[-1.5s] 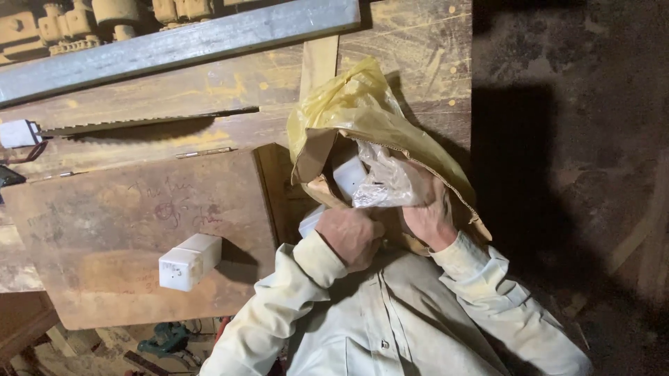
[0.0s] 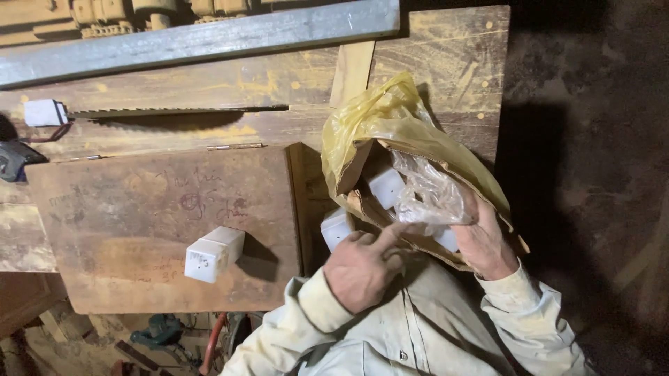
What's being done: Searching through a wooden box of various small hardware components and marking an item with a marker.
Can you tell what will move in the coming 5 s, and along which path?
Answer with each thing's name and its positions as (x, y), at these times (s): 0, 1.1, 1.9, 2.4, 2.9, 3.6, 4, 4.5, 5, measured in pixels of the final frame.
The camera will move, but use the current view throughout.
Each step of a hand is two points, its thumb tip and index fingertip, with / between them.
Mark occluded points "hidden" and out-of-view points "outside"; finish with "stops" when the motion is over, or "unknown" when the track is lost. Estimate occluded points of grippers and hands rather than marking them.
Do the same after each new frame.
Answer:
yellow plastic bag with cardboard box inside: (408, 167) (429, 183) (427, 181) (414, 166) (410, 157) (409, 156) (408, 161) (416, 160) (400, 158)
folded pale blue sandpaper: hidden hidden (404, 177) (375, 163) (381, 152) (401, 167) (397, 165) hidden hidden
left hand: (398, 261)/(392, 268) (405, 197)/(417, 175) (447, 242)/(449, 202) (418, 222)/(421, 197) (432, 190)/(426, 186) (433, 206)/(426, 155) (435, 188)/(436, 168) (378, 191)/(377, 170) (381, 153)/(377, 156)
right hand: (437, 203)/(429, 184) (419, 257)/(428, 235) (430, 265)/(445, 263) (439, 269)/(442, 260) (452, 250)/(452, 244) (451, 219)/(449, 211) (490, 232)/(470, 228) (439, 233)/(430, 214) (446, 220)/(443, 217)

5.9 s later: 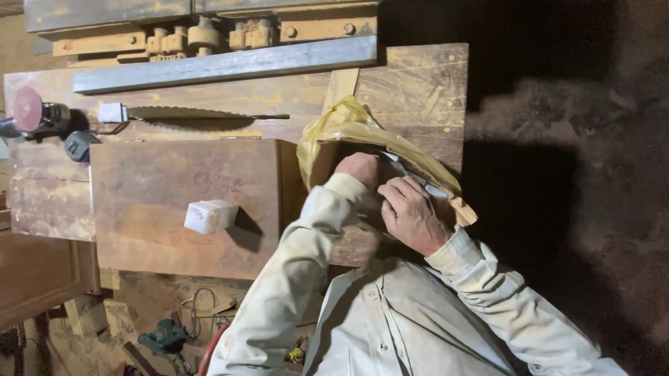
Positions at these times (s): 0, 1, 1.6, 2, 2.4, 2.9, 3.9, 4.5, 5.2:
yellow plastic bag with cardboard box inside: (378, 162) (372, 161) (378, 159) (376, 159) (372, 157) (374, 174) (368, 183) (386, 171) (395, 182)
clear plastic packet: hidden hidden hidden hidden hidden hidden (379, 202) (398, 169) (399, 176)
left hand: (380, 177)/(375, 177) (351, 179)/(342, 140) (348, 172)/(348, 156) (348, 163)/(335, 150) (346, 178)/(350, 165) (371, 189)/(371, 159) (311, 211)/(306, 205) (357, 203)/(334, 182) (320, 131)/(318, 121)
right hand: (389, 200)/(381, 198) (344, 200)/(348, 182) (365, 192)/(358, 176) (367, 189)/(365, 189) (380, 192)/(372, 187) (412, 167)/(405, 154) (392, 196)/(387, 181) (444, 154)/(447, 139) (444, 228)/(466, 200)

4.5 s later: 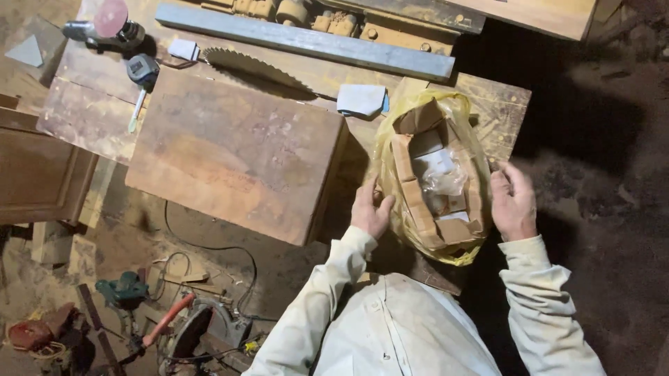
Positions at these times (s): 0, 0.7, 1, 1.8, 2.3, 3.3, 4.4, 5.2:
yellow plastic bag with cardboard box inside: (433, 178) (436, 192) (432, 195) (453, 183) (472, 196) (440, 215) (426, 195) (413, 199)
left hand: (395, 199)/(379, 174) (393, 120)/(391, 112) (459, 98)/(445, 97) (380, 55)/(384, 43) (521, 325)/(544, 338) (490, 177)/(477, 178) (435, 256)/(440, 258) (459, 186)/(460, 184)
right hand: (493, 177)/(499, 165) (480, 240)/(503, 223) (458, 267)/(498, 245) (594, 266)/(599, 213) (532, 136)/(516, 154) (482, 214)/(496, 231) (496, 190)/(501, 204) (458, 205)/(466, 219)

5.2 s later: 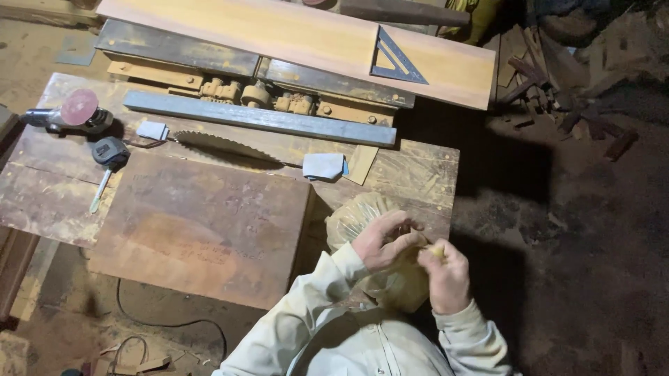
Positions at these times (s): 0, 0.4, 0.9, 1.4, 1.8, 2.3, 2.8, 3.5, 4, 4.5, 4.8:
wooden box with hinged lid: (202, 228) (202, 228) (202, 228) (207, 229) (124, 205) (209, 213) (204, 214) (205, 223) (208, 222) (216, 220) (216, 221)
left hand: (418, 237)/(418, 234) (412, 272)/(409, 258) (265, 290)/(272, 288) (107, 261)/(95, 258) outside (96, 216)/(85, 204) (106, 237)/(108, 233) (114, 236)/(108, 227) (111, 236)/(108, 226) (109, 233)/(108, 225) (105, 232)/(106, 225)
right hand: (420, 252)/(429, 263) (423, 251)/(424, 261) (404, 271)/(401, 265) (285, 306)/(290, 304) (304, 271)/(315, 247) (358, 141)/(364, 136) (326, 152)/(327, 142) (295, 259)/(315, 234) (290, 257)/(308, 237) (296, 259)/(308, 247) (303, 262)/(314, 254)

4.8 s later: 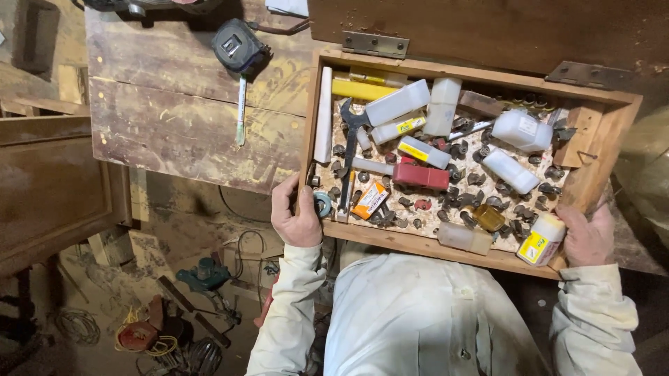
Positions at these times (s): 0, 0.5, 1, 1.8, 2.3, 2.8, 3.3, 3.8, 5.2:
wooden box with hinged lid: (460, 162) (460, 155) (462, 151) (462, 152) (450, 156) (444, 154) (449, 151) (438, 147) (438, 147)
red plastic case: (421, 176) (421, 176) (416, 170) (502, 208) (556, 236) (561, 234) (571, 237) (578, 247) (568, 244)
translucent white plastic case: (510, 171) (510, 171) (510, 171) (510, 171) (510, 171) (510, 171) (510, 171) (510, 171) (481, 140)
left hand: (304, 188)/(298, 176) (301, 186)/(296, 175) (305, 184)/(298, 175) (325, 194)/(321, 202) (407, 223)/(381, 212) (394, 223)/(382, 207) (435, 214)/(426, 212) (473, 211)/(478, 207) (517, 189)/(521, 184)
right hand: (563, 206)/(569, 190) (589, 218)/(626, 192) (427, 185)/(428, 160) (498, 213)/(508, 202) (549, 236)/(570, 229) (551, 235)/(577, 226) (564, 239)/(591, 233) (568, 247)/(587, 241) (563, 249)/(591, 239)

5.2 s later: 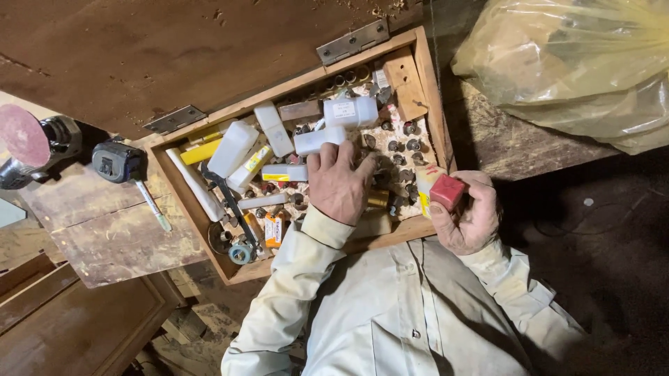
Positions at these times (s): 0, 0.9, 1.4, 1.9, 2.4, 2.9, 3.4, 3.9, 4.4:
red plastic case: (447, 193) (470, 194) (465, 187) (467, 189) (464, 189) (464, 187) (464, 188) (459, 187) (448, 189)
left hand: (371, 168)/(370, 163) (329, 211)/(344, 200) unknown
right hand: (434, 205)/(456, 183) (452, 203)/(472, 181) (450, 200)/(467, 178) (448, 203)/(464, 183) (452, 204)/(473, 182) (454, 200)/(474, 180) (454, 200)/(474, 180) (448, 198)/(469, 179) (434, 199)/(455, 181)

